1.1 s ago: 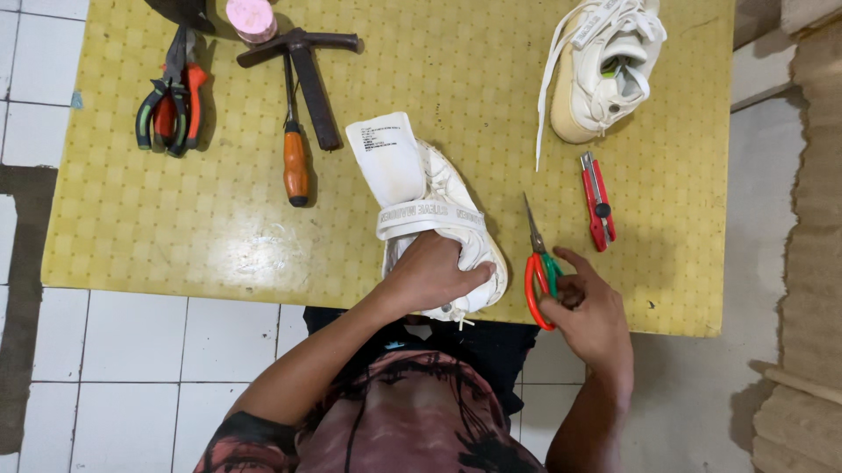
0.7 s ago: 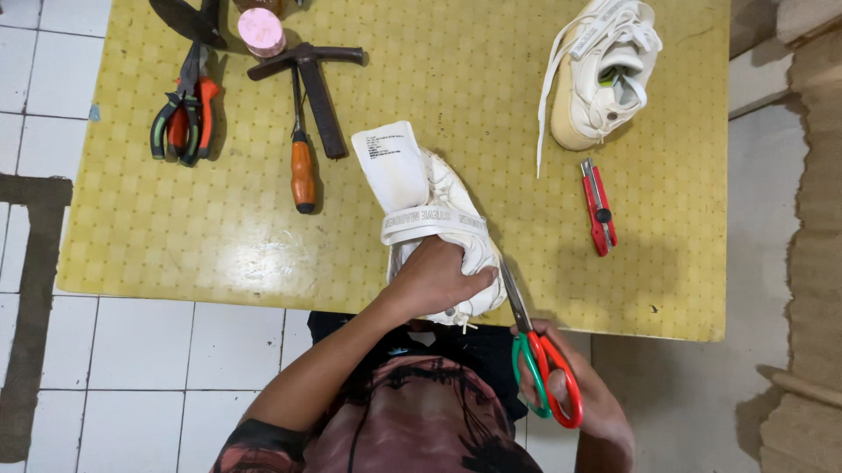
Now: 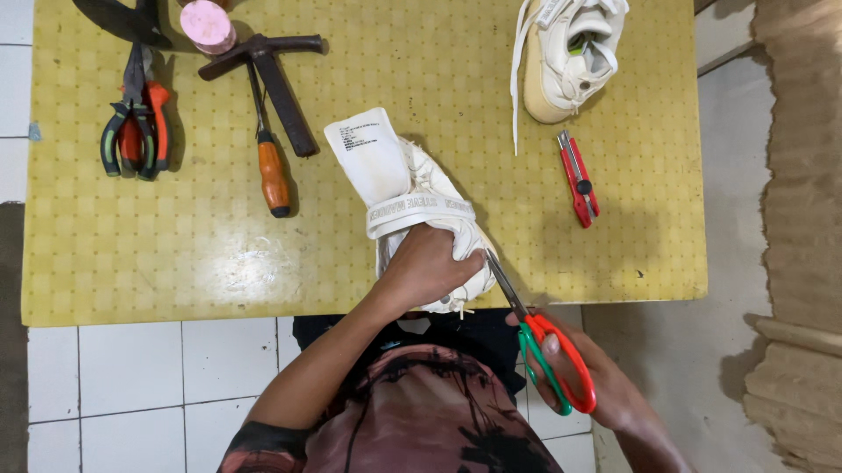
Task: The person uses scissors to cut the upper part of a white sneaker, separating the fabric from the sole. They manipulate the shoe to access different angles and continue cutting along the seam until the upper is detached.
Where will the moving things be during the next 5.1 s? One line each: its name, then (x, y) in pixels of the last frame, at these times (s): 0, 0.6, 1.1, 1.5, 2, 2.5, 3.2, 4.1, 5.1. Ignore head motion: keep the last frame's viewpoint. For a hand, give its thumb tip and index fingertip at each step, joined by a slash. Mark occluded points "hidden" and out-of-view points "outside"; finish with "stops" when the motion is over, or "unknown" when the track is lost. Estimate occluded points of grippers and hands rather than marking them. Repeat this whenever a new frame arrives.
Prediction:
red and green scissors: (525, 322) (528, 317) (530, 312) (532, 312) (527, 315) (522, 321) (523, 318) (516, 212) (543, 182)
white sneaker upper with strap: (425, 217) (425, 219) (424, 218) (425, 217) (422, 221) (419, 223) (420, 221) (406, 234) (415, 255)
cream rubber sneaker sole: hidden hidden hidden hidden (472, 222) (469, 221) (471, 220) (450, 211) (451, 169)
left hand: (481, 260)/(443, 273) (479, 262)/(438, 274) (479, 264)/(437, 276) (480, 263)/(439, 273) (478, 264)/(448, 271) (475, 264)/(448, 276) (476, 261)/(444, 272) (454, 270)/(446, 244) (456, 305)/(448, 304)
right hand: (546, 346)/(504, 329) (542, 341)/(506, 325) (533, 347)/(519, 328) (530, 338)/(513, 324) (527, 338)/(520, 337) (522, 344)/(505, 333) (519, 346)/(510, 328) (516, 242)/(523, 214) (507, 215)/(496, 213)

